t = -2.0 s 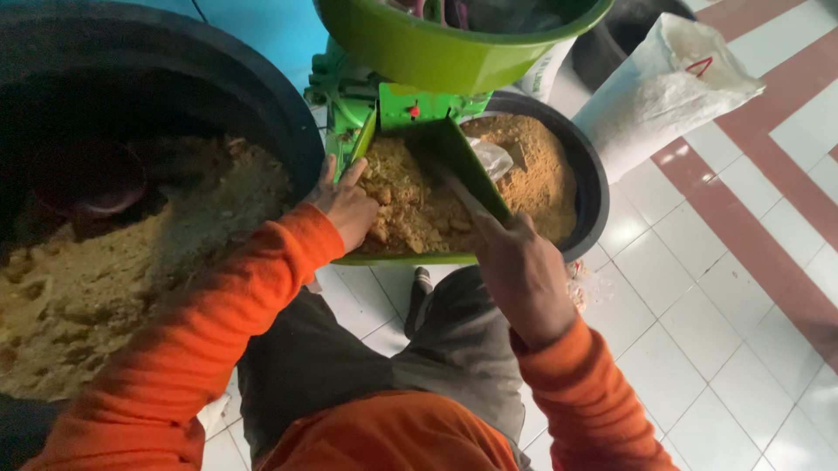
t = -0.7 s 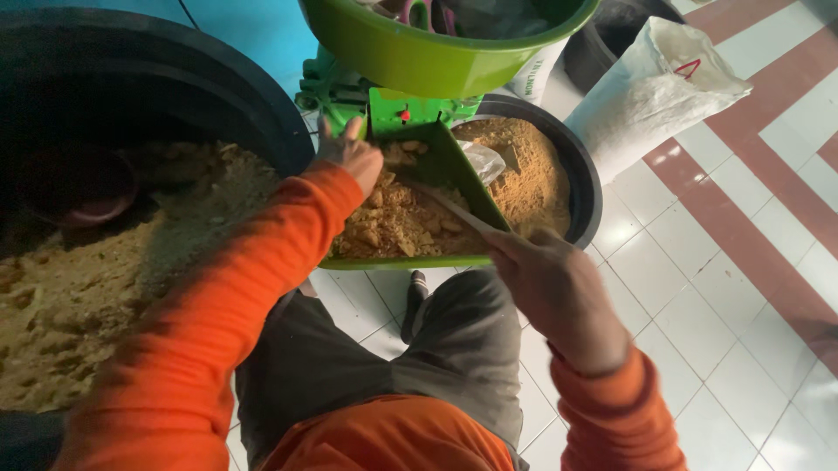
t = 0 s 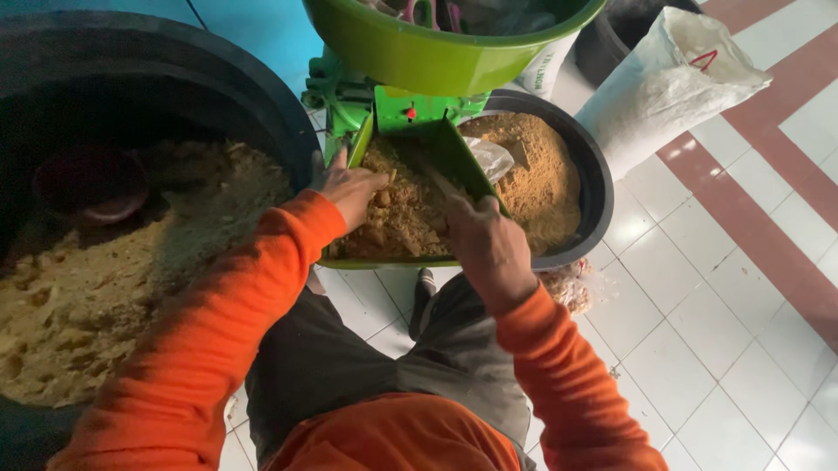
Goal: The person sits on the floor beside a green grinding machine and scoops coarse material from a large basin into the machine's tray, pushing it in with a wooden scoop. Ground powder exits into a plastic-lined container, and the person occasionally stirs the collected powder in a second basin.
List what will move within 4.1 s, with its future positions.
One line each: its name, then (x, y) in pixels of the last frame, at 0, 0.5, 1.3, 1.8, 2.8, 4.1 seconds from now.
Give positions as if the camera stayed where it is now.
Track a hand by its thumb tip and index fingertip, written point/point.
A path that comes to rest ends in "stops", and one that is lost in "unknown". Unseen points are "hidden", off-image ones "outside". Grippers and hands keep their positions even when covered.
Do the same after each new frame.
flat wooden stick: (452, 195) (468, 197) (441, 218) (460, 201) (444, 215) (454, 218)
left hand: (359, 198)/(382, 186) (376, 193)/(383, 193) (360, 190)/(360, 188) (362, 192)/(368, 189) (372, 172)/(365, 173) (390, 167)/(383, 168)
right hand: (455, 222)/(449, 203) (477, 221)/(468, 195) (455, 251)/(451, 229) (471, 233)/(467, 213) (454, 242)/(452, 226) (466, 240)/(459, 231)

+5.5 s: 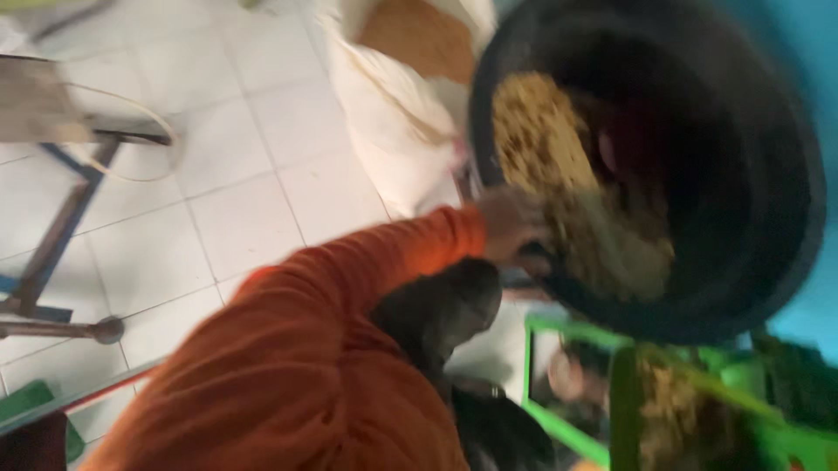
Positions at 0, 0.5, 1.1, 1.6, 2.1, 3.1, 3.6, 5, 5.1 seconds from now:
left hand: (538, 269)/(537, 235) (541, 278)/(545, 234) (544, 313)/(562, 283) (653, 391)/(663, 375) (629, 415)/(630, 397) (602, 425)/(608, 430) (646, 399)/(646, 400) (603, 370)/(597, 364) (606, 364)/(597, 361)

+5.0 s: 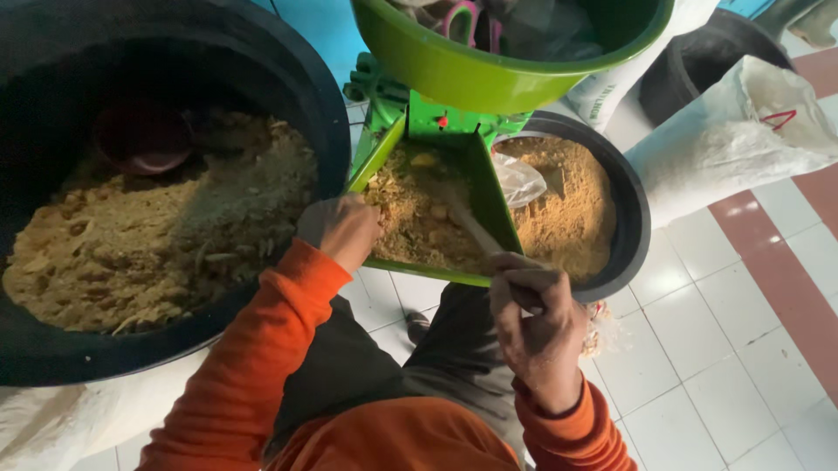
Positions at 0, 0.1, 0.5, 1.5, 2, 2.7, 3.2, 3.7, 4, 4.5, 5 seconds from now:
flat wooden stick: (481, 235) (459, 228) (526, 241) (458, 215) (510, 238) (469, 223) (510, 236) (468, 226) (440, 211) (493, 229) (648, 277)
left hand: (373, 223)/(368, 227) (366, 223)/(363, 229) (398, 176)/(398, 179) (384, 198)/(381, 200) (391, 196)/(390, 202) (360, 212)/(357, 217) (405, 173)/(405, 177) (365, 234)/(371, 228) (391, 228)/(395, 213) (403, 241)/(410, 226) (445, 243)/(459, 246)
right hand: (498, 272)/(512, 267) (475, 266)/(488, 256) (572, 299)/(585, 292) (460, 246)/(473, 237) (528, 283)/(540, 274) (474, 253)/(487, 246) (526, 275)/(540, 267) (490, 268)/(499, 255) (453, 257)/(464, 251) (535, 273)/(541, 263) (816, 402)/(799, 409)

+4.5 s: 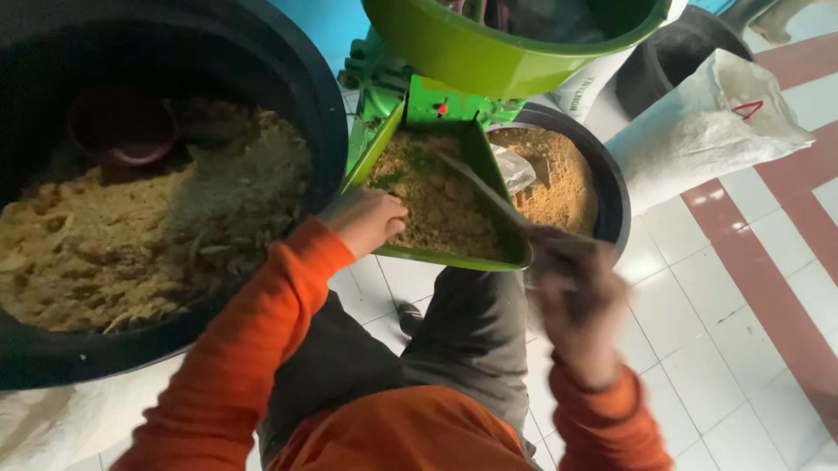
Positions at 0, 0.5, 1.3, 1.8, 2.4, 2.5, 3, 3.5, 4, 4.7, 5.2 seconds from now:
flat wooden stick: (504, 209) (646, 254) (634, 261) (629, 269) (522, 198) (527, 206) (508, 197) (396, 121) (379, 114) (444, 199) (470, 187)
left hand: (402, 228)/(409, 214) (442, 230)/(455, 233) (442, 217)/(463, 197) (426, 177)/(428, 169) (392, 173)/(393, 170) (386, 196)/(382, 199) (447, 219)/(459, 170) (422, 140)/(423, 123) (417, 127)/(418, 104) (448, 214)/(457, 200) (409, 215)/(394, 201)
right hand: (545, 251)/(551, 241) (803, 359)/(787, 368) (795, 344)/(748, 334) (764, 339)/(736, 333) (541, 235)/(556, 228) (535, 233)/(547, 225) (543, 238)/(557, 229) (438, 221)/(405, 224) (403, 216)/(383, 197) (453, 266)/(480, 221) (496, 227)/(519, 222)

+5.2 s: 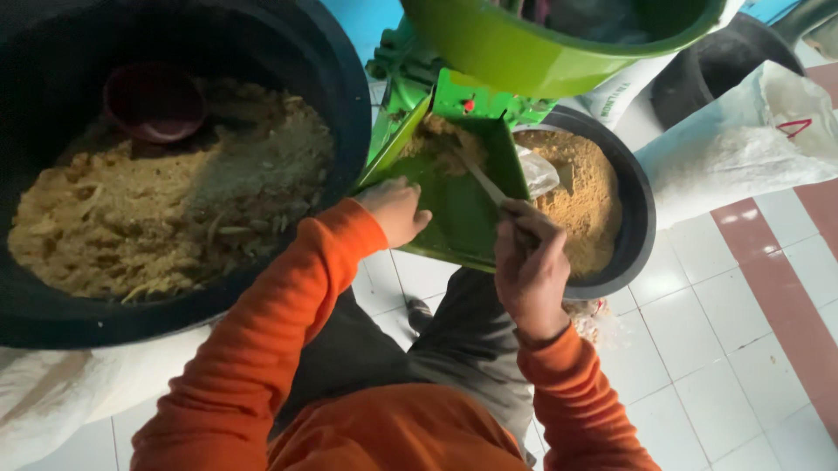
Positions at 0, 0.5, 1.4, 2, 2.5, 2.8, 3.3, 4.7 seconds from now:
flat wooden stick: (491, 190) (550, 229) (479, 202) (538, 235) (524, 217) (495, 226) (491, 203) (508, 227)
left hand: (426, 213)/(411, 197) (424, 211)/(407, 196) (414, 207)/(403, 213) (418, 210)/(406, 215) stops
right hand: (515, 234)/(540, 231) (574, 252)/(599, 253) (489, 251)/(504, 242) (565, 281)/(587, 280) (541, 247)/(556, 244) (511, 243)/(524, 240) (520, 245)/(531, 239) (528, 249)/(533, 243)

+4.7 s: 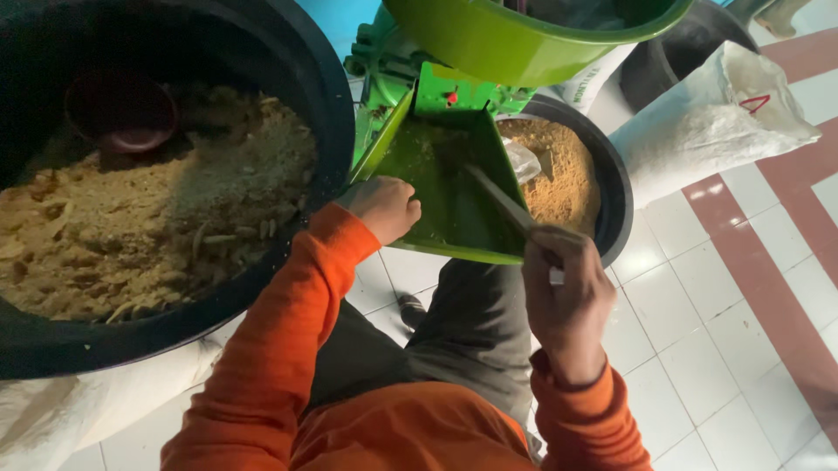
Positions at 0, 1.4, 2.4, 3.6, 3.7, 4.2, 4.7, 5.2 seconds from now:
flat wooden stick: (513, 209) (396, 158) (241, 74) (241, 74) (241, 74) (241, 74) hidden hidden
small maroon bowl: (122, 113) (122, 113) (82, 98) (117, 146) (175, 138) (215, 92) (230, 115) (248, 108)
left hand: (416, 202)/(403, 206) (106, 251)/(75, 233) (73, 241)/(74, 256) (68, 240)/(77, 262) (67, 238)/(75, 260) (69, 240)/(73, 263) (64, 237)/(74, 254) (63, 236)/(72, 257)
right hand: (525, 232)/(530, 226) (474, 197)/(472, 177) (96, 86)/(73, 46) (164, 148)/(104, 173) (215, 132)/(156, 154) (256, 106)/(197, 95) (246, 119)/(213, 109) (266, 81)/(253, 70)

